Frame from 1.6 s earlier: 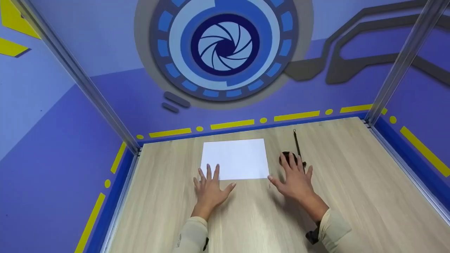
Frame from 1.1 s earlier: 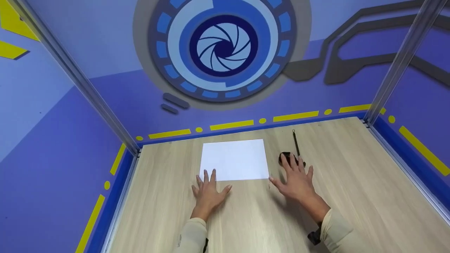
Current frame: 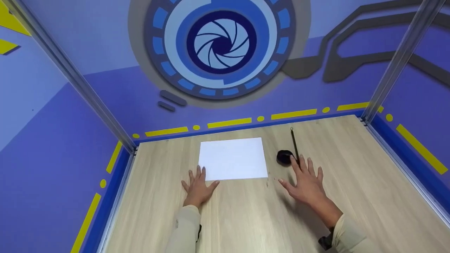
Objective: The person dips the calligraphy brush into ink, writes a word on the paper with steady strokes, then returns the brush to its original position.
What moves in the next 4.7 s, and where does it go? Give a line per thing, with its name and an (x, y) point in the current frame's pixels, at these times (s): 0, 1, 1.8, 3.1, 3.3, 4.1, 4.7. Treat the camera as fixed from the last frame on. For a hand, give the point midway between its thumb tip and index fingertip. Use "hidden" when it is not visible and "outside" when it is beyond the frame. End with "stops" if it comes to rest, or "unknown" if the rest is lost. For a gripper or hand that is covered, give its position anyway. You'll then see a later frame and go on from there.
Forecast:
right hand: (289, 170) (294, 171) (305, 164) (304, 151) stops

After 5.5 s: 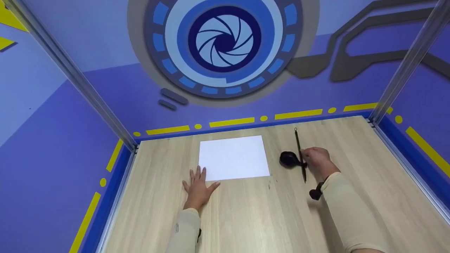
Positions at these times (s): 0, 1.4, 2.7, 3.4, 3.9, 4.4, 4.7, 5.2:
dark calligraphy brush: (301, 155) (301, 155) (305, 152) (312, 140) (315, 136) (321, 136) (325, 139) (325, 143)
right hand: (303, 155) (302, 156) (306, 152) (312, 142) (312, 141) (315, 143) (319, 143) (318, 147)

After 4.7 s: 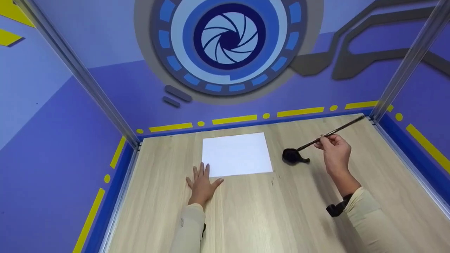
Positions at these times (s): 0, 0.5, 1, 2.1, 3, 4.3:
dark calligraphy brush: (328, 135) (328, 140) (323, 145) (306, 152) (322, 149) (320, 149)
right hand: (322, 139) (321, 144) (314, 150) (303, 154) (313, 153) (312, 153)

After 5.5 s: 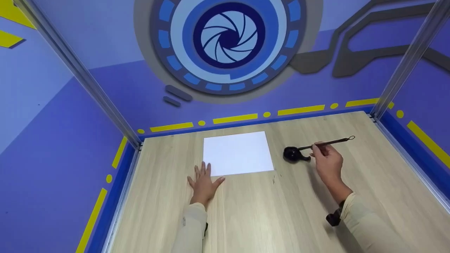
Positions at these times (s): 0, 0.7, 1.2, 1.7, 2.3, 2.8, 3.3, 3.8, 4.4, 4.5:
dark calligraphy brush: (322, 145) (325, 141) (330, 142) (334, 142) (332, 142) (338, 141) (336, 143) (335, 142) (341, 142) (341, 142)
right hand: (315, 147) (318, 145) (323, 144) (328, 146) (324, 144) (331, 145) (329, 146) (327, 145) (333, 145) (333, 145)

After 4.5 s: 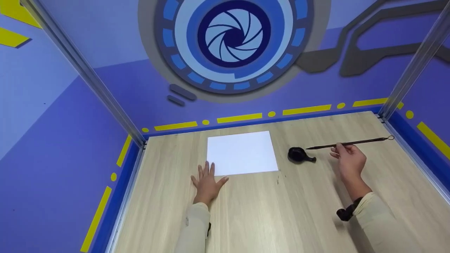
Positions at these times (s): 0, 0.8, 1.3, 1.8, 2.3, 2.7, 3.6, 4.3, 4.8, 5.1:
dark calligraphy brush: (347, 143) (343, 144) (343, 145) (342, 145) (335, 143) (316, 144) (275, 141) (245, 138) (238, 139) (240, 138)
right hand: (339, 146) (336, 147) (334, 148) (332, 148) (323, 147) (309, 147) (270, 145) (241, 142) (235, 143) (235, 143)

